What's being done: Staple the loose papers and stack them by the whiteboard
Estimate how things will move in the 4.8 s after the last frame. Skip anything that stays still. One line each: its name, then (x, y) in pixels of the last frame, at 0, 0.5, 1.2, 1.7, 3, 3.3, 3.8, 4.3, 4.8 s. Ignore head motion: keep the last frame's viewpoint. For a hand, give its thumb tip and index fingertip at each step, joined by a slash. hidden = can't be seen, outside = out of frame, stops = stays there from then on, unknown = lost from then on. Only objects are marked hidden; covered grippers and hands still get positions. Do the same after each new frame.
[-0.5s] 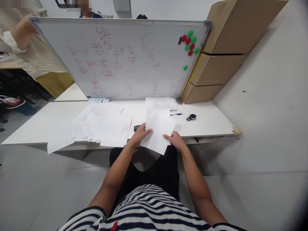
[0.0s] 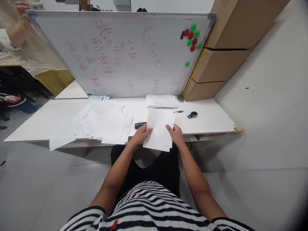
black stapler: (140, 126) (140, 126) (140, 126) (140, 126) (146, 125) stops
bunch of white paper sheets: (159, 129) (161, 114) (156, 124) (160, 127) (166, 140) (163, 140) (159, 138) (160, 139) (158, 140)
left hand: (152, 129)/(153, 127) (154, 118)/(155, 115) (154, 128)/(154, 126) (160, 133)/(159, 130) (148, 128)/(144, 125) (149, 128)/(144, 125) (147, 113)/(146, 110) (155, 120)/(153, 118) (150, 113)/(150, 116)
right hand: (167, 126)/(166, 126) (167, 117)/(166, 116) (167, 132)/(169, 126) (170, 144)/(169, 139) (173, 146)/(173, 145) (170, 144)/(171, 144) (167, 142)/(167, 142) (166, 143)/(167, 143) (164, 144)/(165, 143)

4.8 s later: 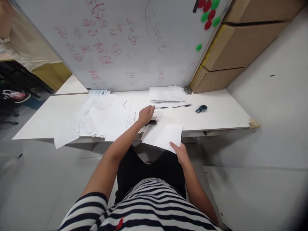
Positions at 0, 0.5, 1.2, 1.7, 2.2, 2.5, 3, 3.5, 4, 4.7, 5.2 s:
bunch of white paper sheets: (163, 137) (173, 138) (172, 135) (172, 128) (166, 91) (169, 93) (166, 93) stops
bunch of white paper sheets: hidden hidden hidden hidden hidden hidden hidden (109, 116) (109, 116) (112, 118) (113, 121)
left hand: (154, 108)/(154, 111) (150, 120)/(146, 120) (150, 122)/(147, 119) (150, 122)/(147, 119) (152, 121)/(147, 119) (152, 121)/(147, 120) (152, 121)/(147, 116) (125, 125)/(115, 121) (117, 124)/(115, 125) (126, 128)/(122, 125) (128, 137)/(127, 129)
right hand: (170, 141)/(171, 139) (184, 142)/(185, 139) (182, 140)/(184, 139) (180, 132)/(182, 130) (173, 92)/(174, 91) (177, 95)/(183, 90) (163, 121)/(166, 115) stops

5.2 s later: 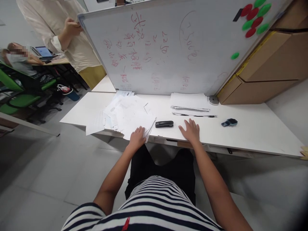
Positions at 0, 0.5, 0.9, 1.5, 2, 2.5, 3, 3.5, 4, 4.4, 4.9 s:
bunch of white paper sheets: (134, 120) (129, 117) (154, 143) (166, 151) (177, 123) (181, 120) (176, 120) (164, 115) (194, 143) (199, 148) (188, 148)
left hand: (145, 137)/(145, 129) (122, 122)/(124, 120) (146, 142)/(149, 141) (162, 143)/(163, 142) (173, 124)/(172, 122) (176, 123)/(173, 121) (171, 124)/(170, 121) (163, 120)/(160, 116) (175, 126)/(170, 116) (171, 127)/(167, 124) (171, 131)/(167, 125)
right hand: (180, 126)/(185, 121) (181, 126)/(185, 121) (176, 144)/(172, 139) (176, 152)/(172, 147) (186, 128)/(192, 119) (187, 123)/(191, 120) (180, 126)/(184, 120) (187, 131)/(192, 125) (199, 157)/(198, 154) (208, 165)/(207, 162) (203, 160)/(200, 156)

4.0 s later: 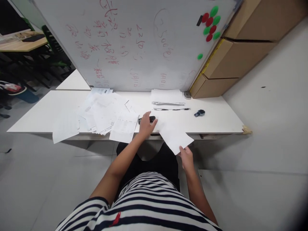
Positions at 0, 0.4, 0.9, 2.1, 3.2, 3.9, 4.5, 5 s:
bunch of white paper sheets: (174, 135) (179, 138) (170, 140) (164, 136) (164, 138) (176, 133) (170, 134) (168, 103)
left hand: (157, 121)/(152, 112) (153, 123)/(149, 120) (154, 126)/(150, 121) (154, 117)/(152, 120) (150, 109)/(146, 104) (151, 123)/(149, 118) stops
right hand: (179, 146)/(178, 144) (187, 151)/(186, 149) (182, 148)/(180, 145) (176, 141)/(174, 140) (176, 141)/(173, 142) (192, 136)/(190, 136) (185, 137)/(183, 139) (183, 107)/(182, 110)

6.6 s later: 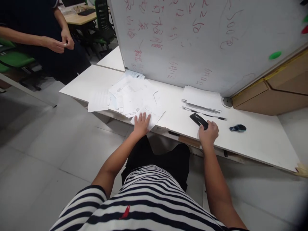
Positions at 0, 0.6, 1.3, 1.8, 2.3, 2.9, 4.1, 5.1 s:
printed paper sheets: (148, 117) (148, 121) (171, 130) (167, 127) (171, 126) (182, 124) (178, 113) (175, 116)
left hand: (150, 128)/(151, 115) (146, 131)/(153, 127) (143, 113)/(139, 106) (147, 112)/(146, 114) (169, 138)/(165, 139) (173, 138)/(178, 138) (167, 112)/(165, 106) (167, 113)/(167, 112)
right hand: (202, 126)/(207, 120) (154, 131)/(154, 129) (173, 138)/(173, 135) (170, 137)/(168, 134) (171, 137)/(166, 134) (173, 138)/(176, 130) (192, 117)/(194, 111) (186, 119)/(185, 116)

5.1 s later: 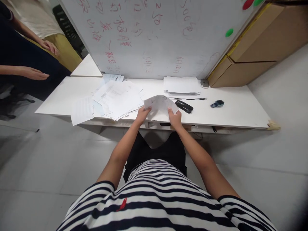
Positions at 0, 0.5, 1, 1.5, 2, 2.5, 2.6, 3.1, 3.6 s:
black stapler: (184, 107) (184, 107) (187, 107) (166, 115) (160, 110) (160, 111) (160, 111) (158, 111) (157, 111)
printed paper sheets: (160, 108) (175, 118) (205, 139) (188, 131) (179, 123) (175, 124) (175, 124) (179, 120) (180, 120)
left hand: (151, 107)/(152, 106) (164, 121)/(163, 124) (186, 109)/(190, 104) (166, 118)/(166, 115) (160, 113)/(160, 110) (160, 115)/(162, 109) (163, 114)/(164, 105) (170, 102)/(168, 102) (170, 103)/(167, 101)
right hand: (169, 108)/(169, 106) (179, 125)/(179, 124) (207, 149)/(206, 149) (197, 139)/(195, 141) (190, 130)/(188, 131) (186, 131)/(185, 133) (186, 130)/(185, 132) (191, 125)/(190, 128) (189, 125)/(188, 125)

